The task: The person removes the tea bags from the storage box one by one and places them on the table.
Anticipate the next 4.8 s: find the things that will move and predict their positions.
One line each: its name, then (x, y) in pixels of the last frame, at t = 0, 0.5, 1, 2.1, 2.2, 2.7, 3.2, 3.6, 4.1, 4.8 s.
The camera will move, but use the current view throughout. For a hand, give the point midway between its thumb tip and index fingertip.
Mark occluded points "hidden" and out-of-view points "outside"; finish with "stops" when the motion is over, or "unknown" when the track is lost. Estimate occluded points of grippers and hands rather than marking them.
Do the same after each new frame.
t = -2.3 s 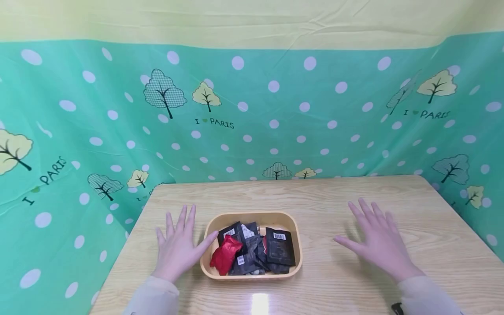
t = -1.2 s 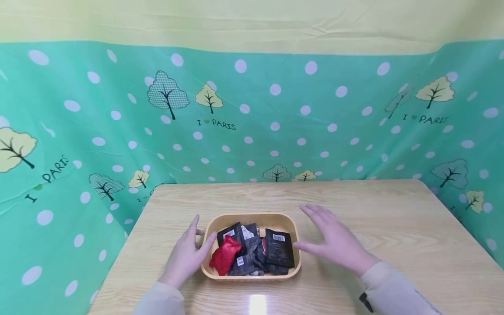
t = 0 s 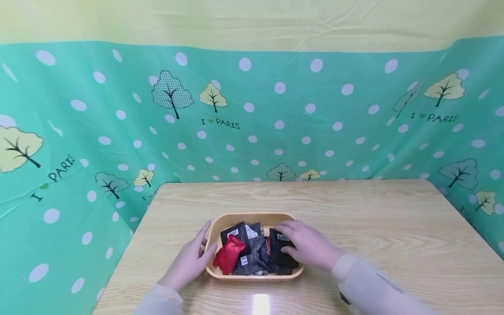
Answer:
black tea bag with barcode: (281, 248) (279, 247) (280, 247) (283, 241) (285, 237) (299, 222) (316, 222) (328, 226) (324, 236) (322, 240)
right hand: (275, 240) (272, 243) (274, 240) (287, 235) (290, 232) (310, 215) (327, 212) (339, 218) (333, 229) (332, 237)

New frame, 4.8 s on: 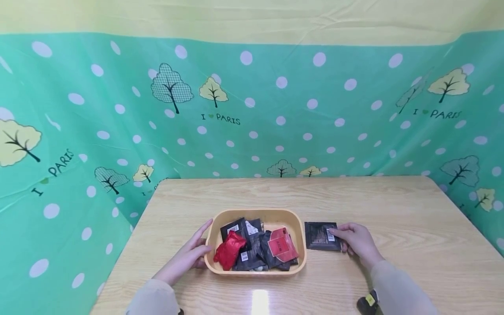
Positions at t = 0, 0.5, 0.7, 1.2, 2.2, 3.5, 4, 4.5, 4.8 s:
right hand: (332, 233) (331, 234) (331, 234) (330, 235) (331, 234) (329, 235) (316, 231) (299, 230) (287, 234)

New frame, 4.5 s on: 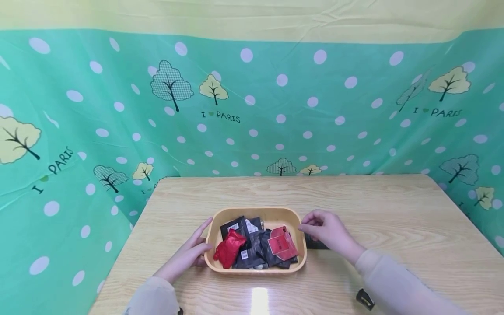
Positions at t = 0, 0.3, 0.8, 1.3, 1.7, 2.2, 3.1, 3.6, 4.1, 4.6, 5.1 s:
red and black tea bag: (282, 244) (282, 244) (282, 244) (282, 244) (278, 245) (279, 248) (279, 251) (277, 251) (275, 246) (281, 230) (294, 218)
right hand: (299, 228) (287, 232) (277, 240) (276, 244) (276, 243) (277, 243) (278, 246) (276, 246) (281, 243) (291, 231) (306, 223)

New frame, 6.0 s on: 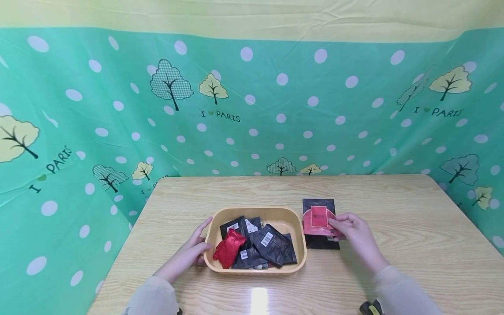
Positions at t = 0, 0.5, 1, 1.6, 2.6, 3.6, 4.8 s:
red and black tea bag: (319, 217) (336, 221) (341, 230) (342, 232) (341, 233) (341, 234) hidden
right hand: (330, 223) (346, 226) (353, 235) (353, 238) (353, 240) (356, 238) (313, 226)

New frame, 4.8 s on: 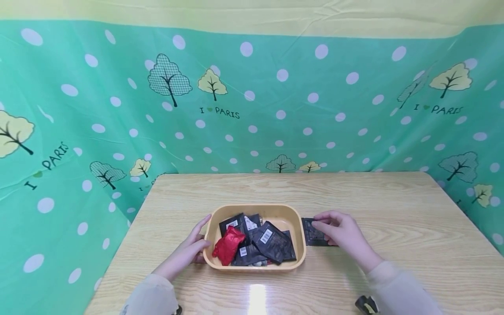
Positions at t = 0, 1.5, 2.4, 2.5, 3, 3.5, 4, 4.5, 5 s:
black tea bag with barcode: (272, 242) (272, 242) (273, 246) (274, 246) (273, 246) (273, 247) (273, 244) (274, 238) (275, 230)
right hand: (312, 223) (274, 241) (273, 239) (273, 240) (273, 245) (273, 247) (272, 242) (275, 235) (280, 228)

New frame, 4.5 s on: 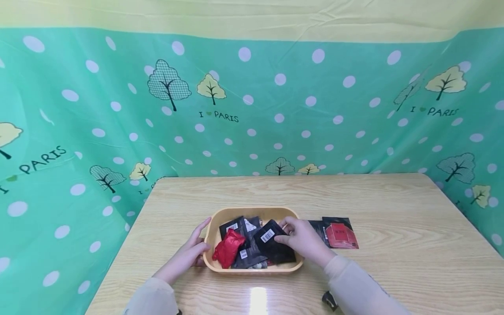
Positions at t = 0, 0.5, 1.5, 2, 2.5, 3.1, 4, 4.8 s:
black tea bag with barcode: (273, 241) (274, 233) (330, 214) (350, 220) (354, 227) (354, 231) (352, 233) (350, 238)
right hand: (274, 238) (279, 230) (337, 209) (358, 216) (362, 224) (361, 230) (362, 229) (319, 220)

